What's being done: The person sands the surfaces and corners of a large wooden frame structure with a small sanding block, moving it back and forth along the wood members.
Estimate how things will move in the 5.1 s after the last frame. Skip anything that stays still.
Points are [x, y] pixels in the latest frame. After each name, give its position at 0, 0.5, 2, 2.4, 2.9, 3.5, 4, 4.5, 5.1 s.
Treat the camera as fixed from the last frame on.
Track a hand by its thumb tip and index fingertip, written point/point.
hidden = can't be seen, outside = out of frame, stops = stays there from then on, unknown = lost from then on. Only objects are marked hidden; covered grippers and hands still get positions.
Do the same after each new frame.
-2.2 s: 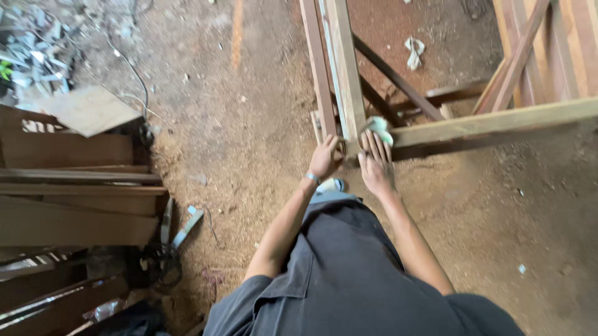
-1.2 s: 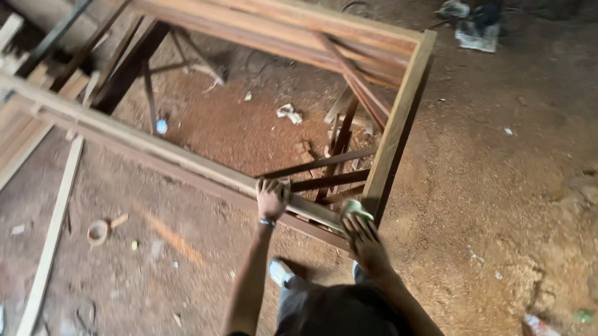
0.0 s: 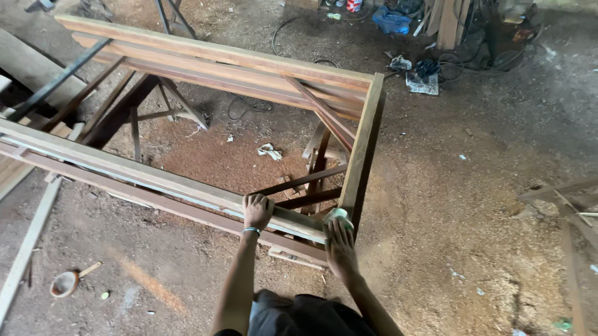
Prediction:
small pale green sanding block: [337, 218] [343, 223] [322, 213] [331, 216] [341, 222] [350, 219] [345, 220] [345, 216] [334, 229]
left hand: [272, 200]/[268, 202] [277, 201]/[271, 202] [279, 208]/[280, 204] [282, 211]/[279, 206] [280, 213]/[278, 210] [279, 213]/[276, 210] [278, 211]/[274, 211] [279, 214]/[275, 211] [279, 219]/[276, 216]
right hand: [330, 240]/[327, 223] [330, 244]/[331, 226] [308, 219]/[315, 206] [315, 223]/[323, 210] [332, 235]/[336, 217] [330, 230]/[340, 216] [325, 230]/[337, 216] [324, 224]/[337, 209] [314, 237]/[328, 222]

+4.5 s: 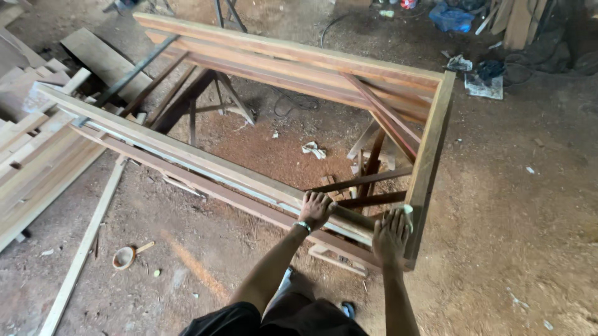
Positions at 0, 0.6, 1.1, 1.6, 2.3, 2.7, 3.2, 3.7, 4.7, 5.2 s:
small pale green sanding block: [403, 215] [392, 226] [377, 242] [344, 230] [348, 228] [350, 227] [367, 224] [349, 209] [365, 224] [330, 209]
left hand: [334, 206]/[329, 203] [333, 211]/[328, 208] [286, 204]/[288, 202] [282, 209]/[283, 204] [277, 205]/[279, 204] [297, 213]/[297, 215] [312, 229]/[316, 205] [368, 228]/[359, 209] [377, 241]/[381, 224] [342, 210]/[336, 213]
right hand: [379, 221]/[394, 207] [369, 233]/[385, 219] [357, 240]/[375, 230] [334, 228]/[338, 225] [335, 219]/[334, 227] [340, 241]/[342, 226] [356, 237]/[359, 222] [354, 253]/[351, 244] [398, 227]/[423, 223] [396, 227]/[421, 223]

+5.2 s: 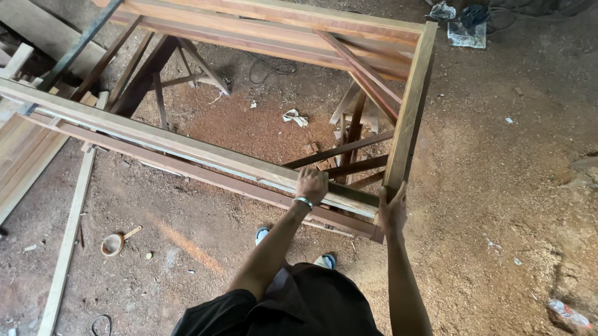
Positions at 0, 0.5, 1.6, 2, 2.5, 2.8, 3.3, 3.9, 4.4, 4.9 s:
small pale green sanding block: [314, 173] [309, 168] [270, 163] [257, 159] [249, 155] [227, 149] [200, 148] [201, 146] [198, 147] [219, 154]
left hand: [327, 173]/[321, 176] [319, 172]/[317, 173] [282, 170]/[278, 168] [265, 171]/[266, 154] [256, 169]/[259, 153] [233, 151]/[235, 156] [209, 149]/[211, 150] [208, 147]/[210, 146] [210, 147]/[213, 144] [226, 163]/[225, 153]
right hand: [383, 187]/[408, 182] [384, 187]/[409, 183] [391, 196]/[420, 188] [324, 175]/[331, 189] [324, 177]/[334, 194] [328, 180]/[336, 201] [325, 188]/[332, 209] [325, 186]/[333, 204] [324, 183]/[333, 198] [325, 187]/[332, 205]

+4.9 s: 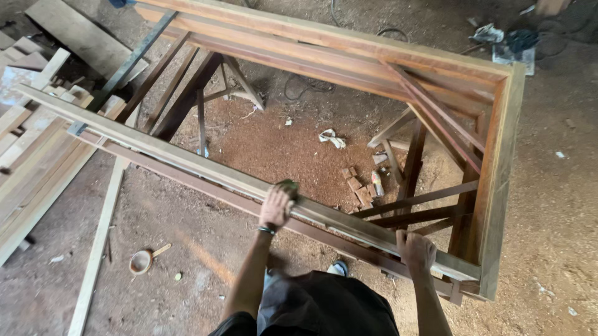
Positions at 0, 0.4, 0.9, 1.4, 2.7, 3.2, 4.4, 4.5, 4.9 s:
small pale green sanding block: [286, 189] [264, 184] [250, 176] [229, 162] [248, 185] [225, 175] [230, 155] [231, 158] [217, 154]
left hand: [294, 200]/[291, 188] [272, 196]/[273, 183] [259, 180]/[257, 184] [238, 166]/[240, 163] [258, 190]/[257, 186] [235, 182]/[236, 182] [238, 160]/[240, 157] [237, 167]/[238, 156] [226, 159]/[224, 156]
right hand: [398, 229]/[405, 248] [372, 220]/[374, 222] [335, 189]/[339, 198] [341, 188]/[347, 201] [320, 203]/[322, 215] [323, 203]/[325, 218] [287, 168]/[293, 181] [285, 167]/[292, 177] [280, 174]/[286, 182]

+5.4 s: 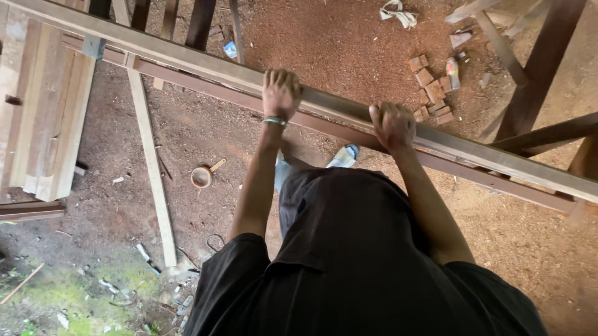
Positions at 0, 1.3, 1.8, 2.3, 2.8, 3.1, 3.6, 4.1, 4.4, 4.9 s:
small pale green sanding block: [282, 77] [273, 54] [246, 53] [221, 53] [234, 61] [212, 53] [207, 51] [192, 39] [225, 51] [190, 34]
left hand: [297, 81]/[292, 75] [284, 60]/[282, 52] [263, 60]/[250, 67] [236, 51]/[234, 50] [240, 76]/[238, 63] [222, 57]/[221, 56] [215, 53]/[218, 58] [204, 45]/[204, 36] [231, 53]/[232, 61] [198, 34]/[198, 39]
right hand: [373, 107]/[380, 114] [341, 80]/[347, 87] [337, 86]/[344, 88] [329, 90]/[334, 86] [331, 94]/[335, 92] [341, 95]/[339, 104] [329, 75]/[332, 74] [284, 55]/[288, 66] [284, 57]/[291, 77] [290, 56]/[296, 76]

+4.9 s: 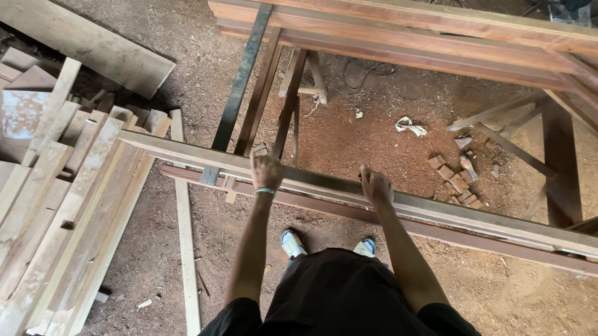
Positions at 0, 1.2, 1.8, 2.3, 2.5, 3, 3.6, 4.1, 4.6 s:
small pale green sanding block: [267, 161] [281, 165] [275, 167] [266, 173] [284, 177] [261, 167] [215, 155] [174, 155] [185, 166]
left hand: [277, 161]/[273, 163] [289, 167]/[283, 173] [286, 177]/[285, 170] [278, 176]/[275, 170] [294, 180]/[292, 172] [271, 169]/[268, 168] [226, 165]/[215, 151] [190, 165]/[178, 151] [193, 172]/[196, 156]
right hand: [364, 168]/[368, 184] [365, 175]/[368, 185] [363, 177]/[365, 192] [367, 184]/[372, 198] [355, 185]/[357, 185] [306, 182]/[313, 181] [306, 183]/[312, 182] [302, 182]/[309, 179] [307, 179]/[313, 181]

